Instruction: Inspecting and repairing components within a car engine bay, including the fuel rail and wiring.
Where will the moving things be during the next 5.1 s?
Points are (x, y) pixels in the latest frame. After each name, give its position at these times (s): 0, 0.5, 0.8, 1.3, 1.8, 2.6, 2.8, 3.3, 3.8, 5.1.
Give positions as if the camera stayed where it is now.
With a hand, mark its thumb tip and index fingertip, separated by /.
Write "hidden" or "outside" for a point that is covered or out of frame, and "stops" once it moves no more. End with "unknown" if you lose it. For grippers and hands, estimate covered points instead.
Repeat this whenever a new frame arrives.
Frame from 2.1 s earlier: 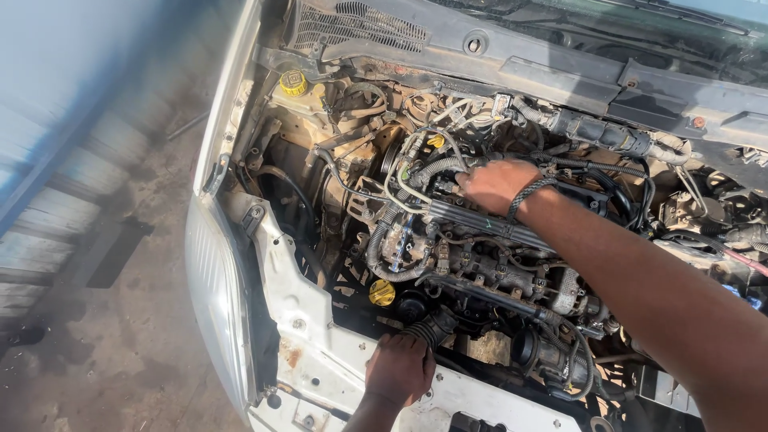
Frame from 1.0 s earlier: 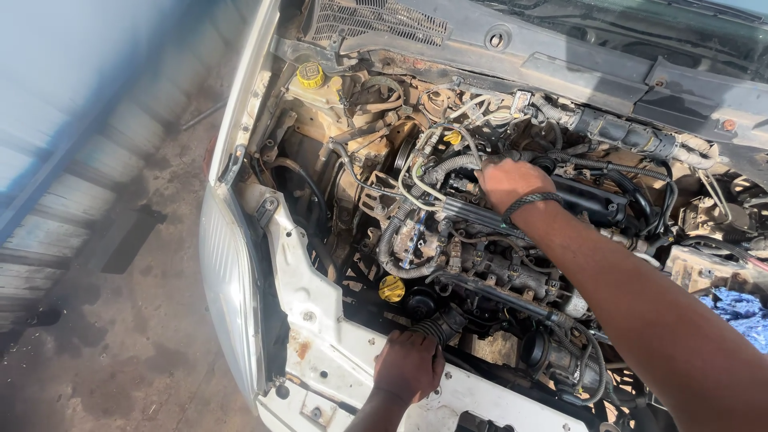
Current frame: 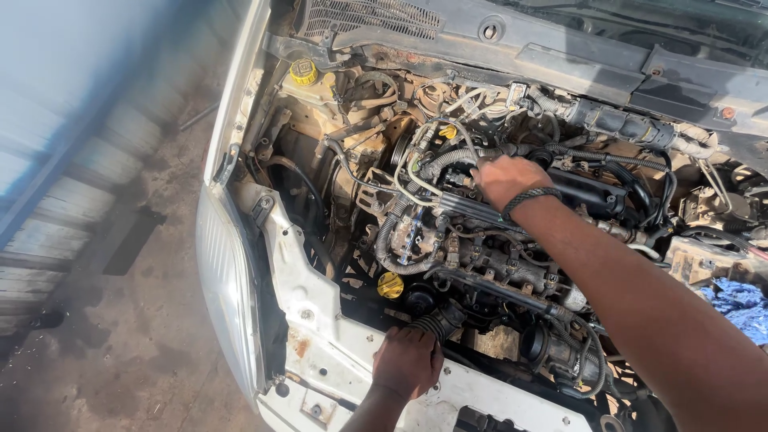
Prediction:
right hand: (477, 174)/(493, 183) (491, 177)/(494, 173) (477, 186)/(475, 178) (475, 186)/(479, 181) (476, 181)/(479, 184) (468, 176)/(488, 168) (480, 175)/(484, 170) (489, 182)/(483, 175) (488, 188)/(477, 178) (484, 179)/(489, 182)

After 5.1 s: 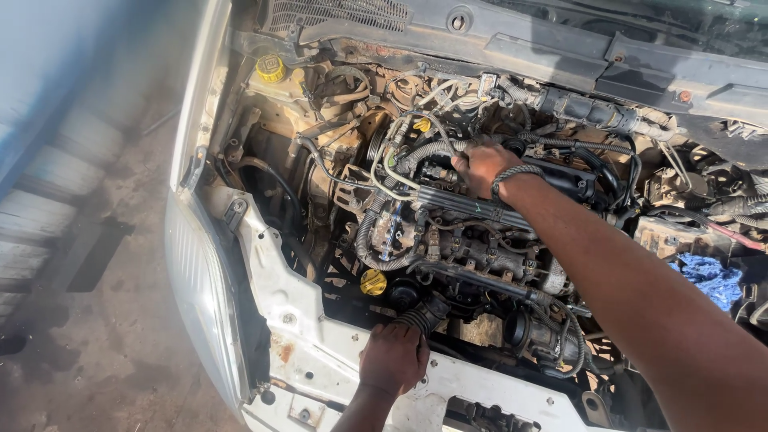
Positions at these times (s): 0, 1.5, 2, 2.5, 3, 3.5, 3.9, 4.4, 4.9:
left hand: (423, 341)/(412, 343) (466, 181)/(465, 163) (456, 182)/(462, 173) (453, 184)/(448, 182) (450, 164)/(453, 144) (468, 161)/(454, 147) (485, 140)/(472, 155) (471, 129)/(460, 143) (450, 136)/(462, 156)
right hand: (460, 172)/(465, 175) (534, 367)/(539, 360) (537, 366)/(542, 363) (534, 367)/(540, 359) (532, 366)/(536, 358) stops

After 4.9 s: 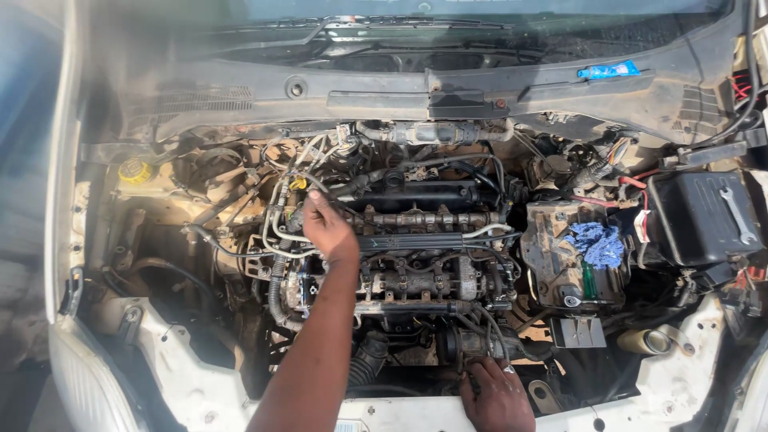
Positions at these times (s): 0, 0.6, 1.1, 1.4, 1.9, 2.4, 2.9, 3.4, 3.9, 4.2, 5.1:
black-handled ratchet wrench: (592, 304) (592, 304) (592, 304) (592, 304) (592, 304) (592, 304) (592, 304) (592, 304) (596, 308) (590, 310) (363, 207)
steel socket extension bar: (337, 206) (347, 220) (330, 222) (329, 232) (327, 229) (328, 227) (329, 220) (330, 212) (340, 215) (346, 209) (351, 212)
left hand: (317, 191)/(338, 204) (310, 183)/(354, 202) (314, 190)/(337, 191) (347, 231)/(343, 218) (345, 231)/(344, 225) (343, 232)/(344, 225) (357, 230)/(344, 209) (343, 202)/(347, 214) (344, 194)/(344, 218) (353, 199)/(348, 214) (370, 208)/(370, 208)
right hand: (467, 381)/(470, 367) (463, 378)/(465, 362) (333, 225)/(322, 208) (335, 218)/(341, 214) (328, 223)/(344, 219) (335, 226)/(342, 221) (320, 224)/(341, 232) (580, 274)/(586, 269) (587, 308)/(576, 296) (582, 296)/(573, 298) (346, 204)/(333, 191)

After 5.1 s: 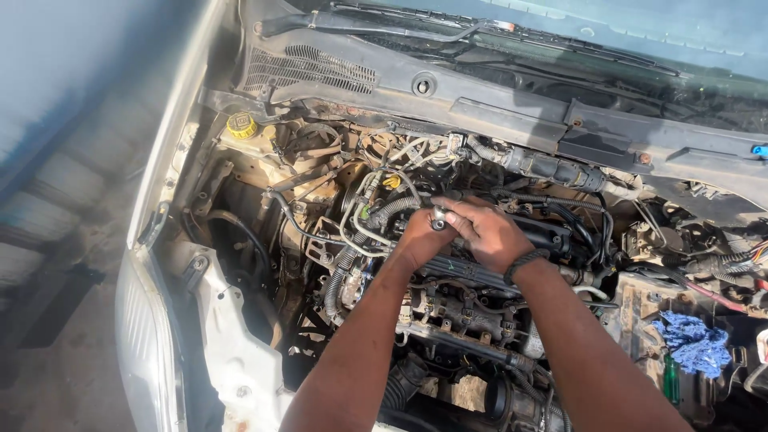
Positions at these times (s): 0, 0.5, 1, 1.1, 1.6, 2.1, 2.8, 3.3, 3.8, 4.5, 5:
black-handled ratchet wrench: (466, 227) (463, 216) (443, 233) (440, 242) (445, 213) (439, 235) (443, 213) (440, 233) (443, 232) (586, 252) (551, 235)
steel socket extension bar: (438, 224) (439, 225) (427, 224) (426, 227) (421, 225) (425, 232) (425, 226) (425, 234) (423, 229) (592, 259) (552, 253)
left hand: (460, 227)/(458, 227) (457, 230)/(459, 221) (440, 228)/(441, 220) (437, 232)/(436, 226) (410, 244)/(420, 223) (413, 247)/(422, 227) (407, 245)/(424, 219) (411, 247)/(424, 223) (411, 379)/(409, 362) (408, 408)/(404, 386) unknown
right hand: (448, 219)/(435, 200) (462, 222)/(435, 207) (444, 236)/(428, 200) (439, 237)/(430, 202) (441, 210)/(426, 212) (439, 237)/(424, 200) (453, 219)/(411, 207) (437, 222)/(436, 206) (412, 235)/(428, 206) (572, 268)/(593, 244) (543, 262)/(548, 237)

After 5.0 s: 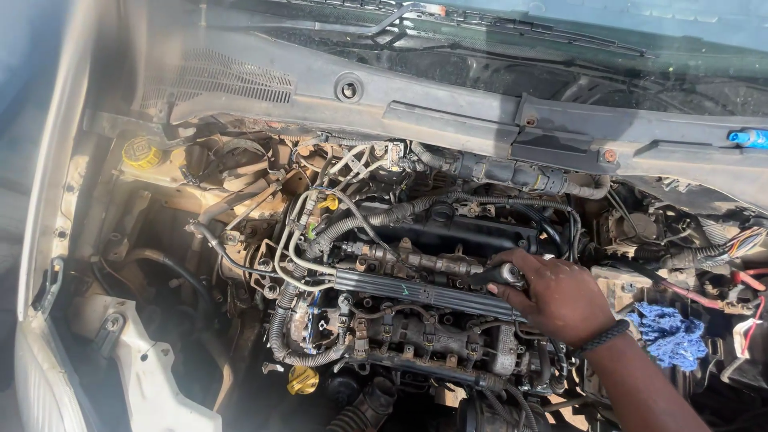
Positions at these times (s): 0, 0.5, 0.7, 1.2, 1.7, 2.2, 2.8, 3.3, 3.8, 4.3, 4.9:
black-handled ratchet wrench: (492, 276) (482, 274) (484, 271) (517, 255) (483, 271) (481, 264) (485, 265) (478, 263) (628, 317) (627, 342) (612, 343)
steel socket extension bar: (505, 277) hidden hidden hidden hidden hidden hidden hidden (559, 296) hidden hidden
right hand: (495, 289)/(501, 257) (468, 282)/(457, 260) (465, 290)/(474, 264) (491, 297)/(483, 270) (455, 314)/(466, 290) (455, 295)/(479, 291) (477, 304)/(478, 285) (472, 304)/(469, 281) (610, 351)/(628, 327) (631, 359)/(649, 338) (601, 359)/(622, 334)

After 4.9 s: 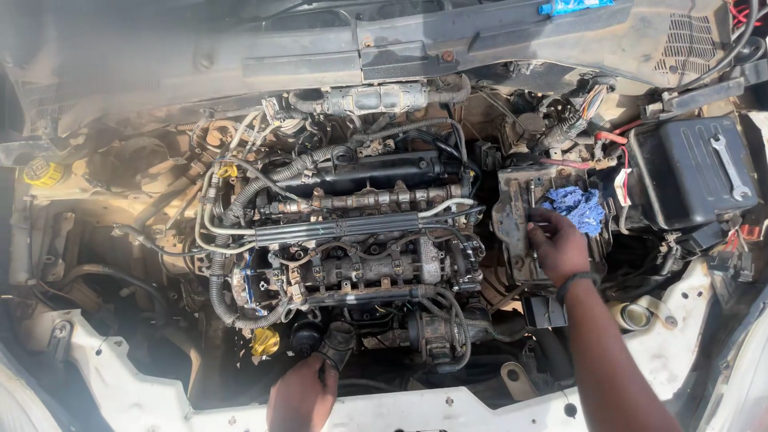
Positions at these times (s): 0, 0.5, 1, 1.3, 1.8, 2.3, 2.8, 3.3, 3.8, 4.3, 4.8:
left hand: (328, 364)/(323, 364) (331, 365)/(324, 359) (331, 363)/(325, 360) (329, 367)/(324, 363) (328, 371)/(322, 365) (334, 367)/(326, 360) (333, 371)/(325, 359) (310, 247)/(308, 234) (325, 158)/(310, 157) (335, 149)/(318, 129) (366, 138)/(360, 128)
right hand: (515, 238)/(529, 213) (383, 245)/(379, 217) (422, 200)/(432, 175) (457, 178)/(476, 171) (427, 174)/(437, 150) (317, 176)/(318, 152) (373, 245)/(378, 226) (389, 368)/(404, 362) (397, 368)/(404, 355) (396, 366)/(406, 361) (399, 335)/(402, 333)

